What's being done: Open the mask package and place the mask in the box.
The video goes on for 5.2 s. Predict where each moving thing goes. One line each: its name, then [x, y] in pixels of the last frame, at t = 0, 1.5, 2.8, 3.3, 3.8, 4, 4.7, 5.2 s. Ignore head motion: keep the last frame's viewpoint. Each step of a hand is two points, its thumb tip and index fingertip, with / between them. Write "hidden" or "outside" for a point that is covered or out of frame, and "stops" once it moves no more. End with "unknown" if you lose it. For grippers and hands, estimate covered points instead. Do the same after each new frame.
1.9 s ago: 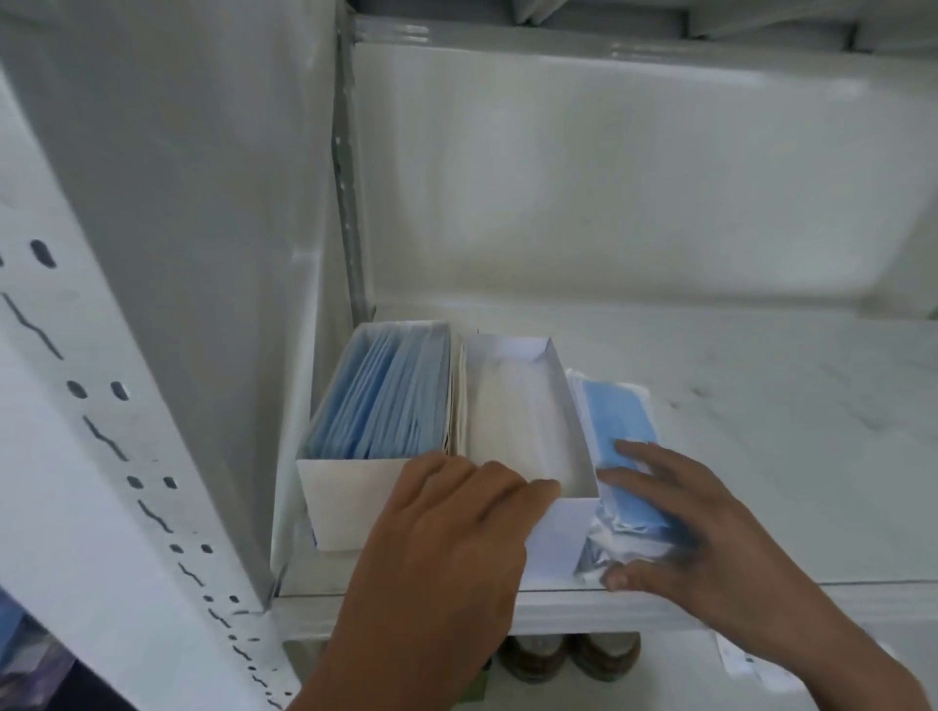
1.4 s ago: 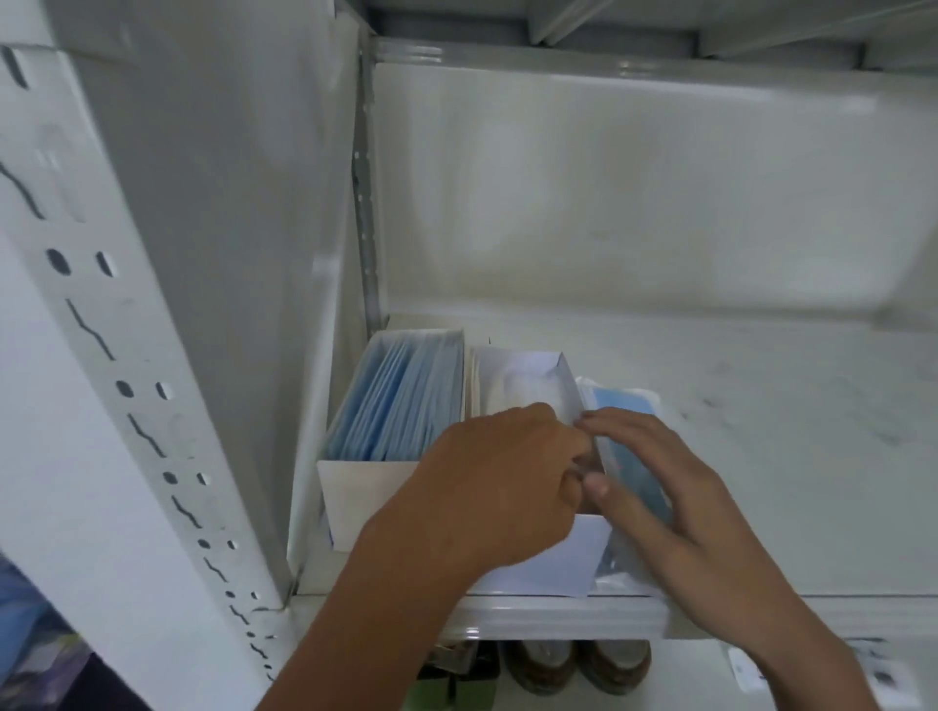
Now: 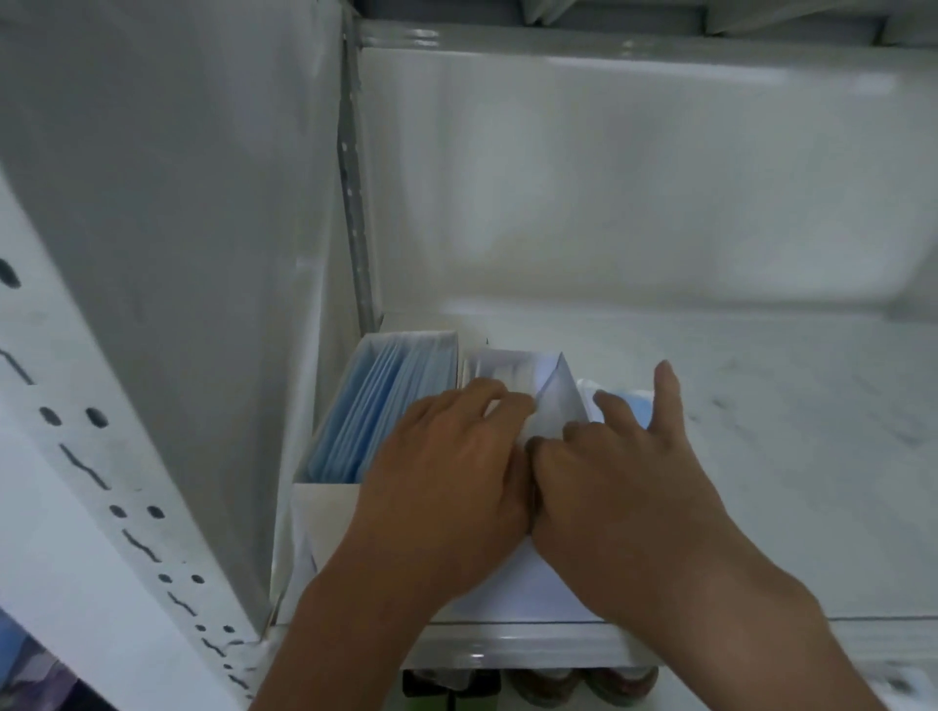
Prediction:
stack of white masks: [510, 403] [521, 432] [513, 429] [524, 424] [529, 429] [537, 442] [529, 437] [512, 432]
left hand: [531, 453]/[522, 443] [506, 440]/[517, 427] [514, 478]/[530, 473] [539, 475]/[544, 489] [528, 475]/[537, 468] [519, 463]/[544, 436] [505, 448]/[504, 464] [481, 452]/[499, 452]
right hand: [548, 481]/[559, 504] [540, 428]/[547, 383] [544, 424]/[522, 384] [558, 444]/[552, 368] [565, 428]/[543, 456] [566, 408]/[565, 456] [548, 427]/[532, 386] [527, 441]/[497, 414]

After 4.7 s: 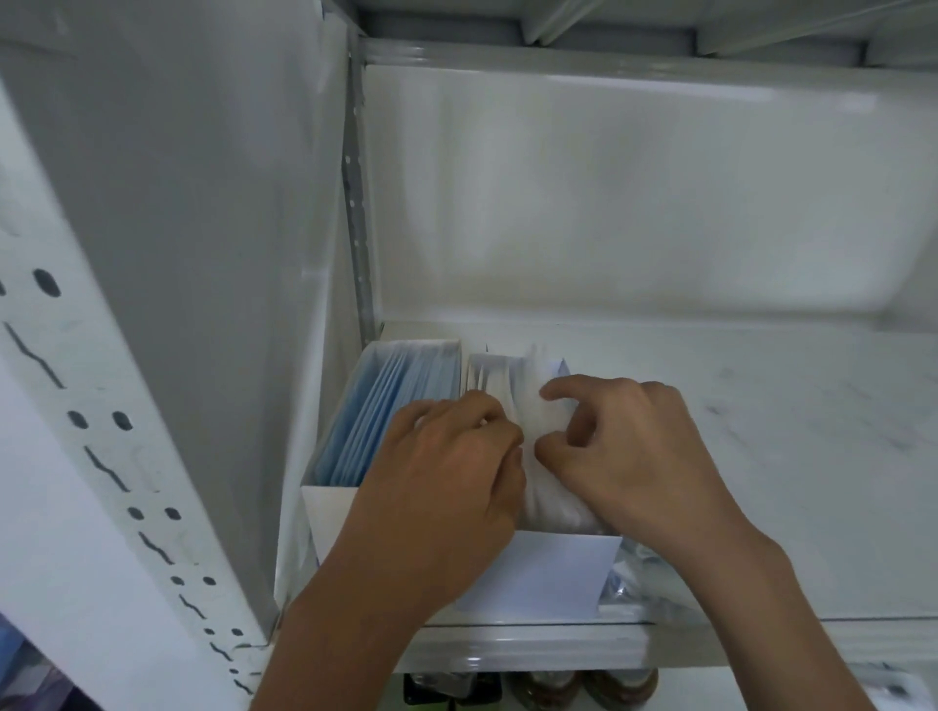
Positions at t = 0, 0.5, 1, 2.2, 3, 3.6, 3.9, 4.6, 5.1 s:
stack of white masks: [535, 440] [519, 434] [506, 417] stops
open pale lavender-white box: [539, 513] [539, 513] [531, 488] [531, 479] stops
left hand: [510, 452]/[508, 468] [486, 456]/[502, 457] [431, 481]/[438, 500] [417, 427]/[414, 376] [459, 422]/[443, 410] [437, 403]/[434, 370] [422, 400]/[439, 388] [458, 458]/[452, 401] [463, 468]/[460, 412]
right hand: [551, 432]/[534, 392] [531, 445]/[501, 419] [499, 544]/[488, 438] [461, 515]/[441, 471] [476, 504]/[444, 466] [467, 508]/[445, 444] [461, 526]/[437, 467] [487, 475]/[496, 434] [566, 428]/[544, 429]

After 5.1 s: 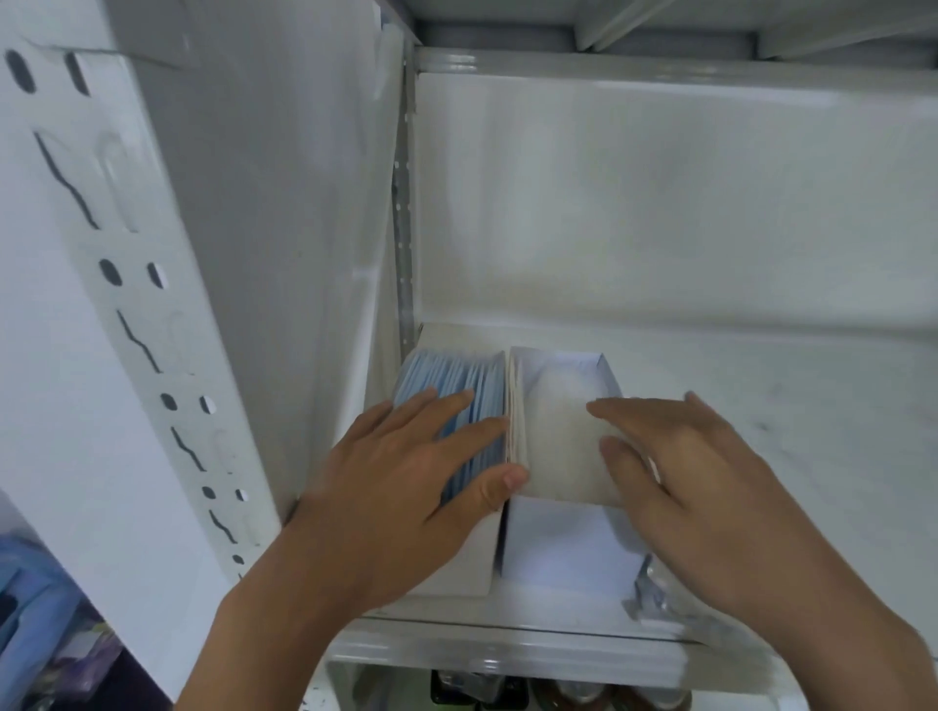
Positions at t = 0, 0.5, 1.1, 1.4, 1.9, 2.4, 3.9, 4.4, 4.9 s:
stack of white masks: [561, 437] [553, 426] [535, 420] [548, 418] [548, 413] [544, 410] [560, 425] [560, 419] [561, 413]
left hand: [513, 470]/[505, 414] [512, 473]/[501, 416] [504, 471]/[499, 425] [504, 470]/[496, 431] [503, 472]/[497, 430] [501, 471]/[500, 429] [546, 440]/[543, 430] [585, 450]/[582, 444] [571, 455]/[580, 440]
right hand: [616, 435]/[591, 436] [577, 455]/[601, 480] [515, 451]/[522, 431] [524, 432]/[590, 360] [530, 438]/[560, 468] [517, 443]/[527, 431] [596, 414]/[575, 391] [607, 433]/[563, 415] [609, 427]/[571, 380]

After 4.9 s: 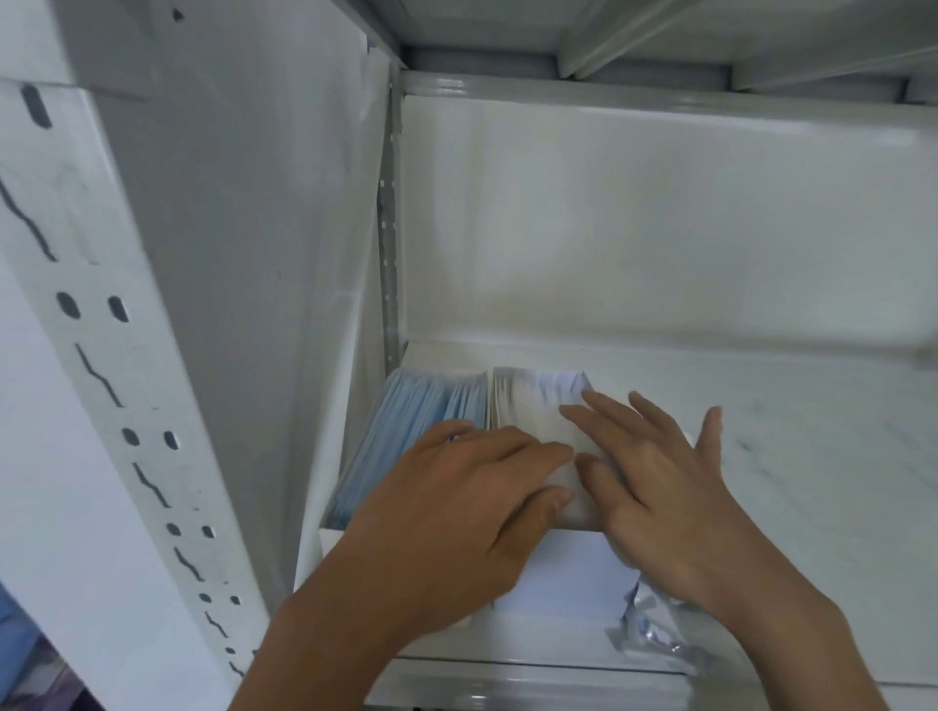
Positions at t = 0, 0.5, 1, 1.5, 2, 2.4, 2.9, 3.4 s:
plastic-wrapped pack of blue masks: [660, 613] [660, 613] [660, 613] [660, 613] [680, 532] [688, 539] [679, 529] [663, 511]
stack of white masks: [542, 440] [542, 451] [561, 461] stops
left hand: [552, 483]/[562, 466] [476, 490]/[459, 469] [507, 524]/[470, 476] [514, 538]/[499, 484] [507, 543]/[503, 485] stops
right hand: [590, 452]/[554, 403] [551, 481]/[517, 445] [519, 570]/[514, 467] [637, 469]/[620, 412] [667, 496]/[689, 458] [681, 514]/[683, 490] [654, 536]/[687, 461] [640, 501]/[665, 451]

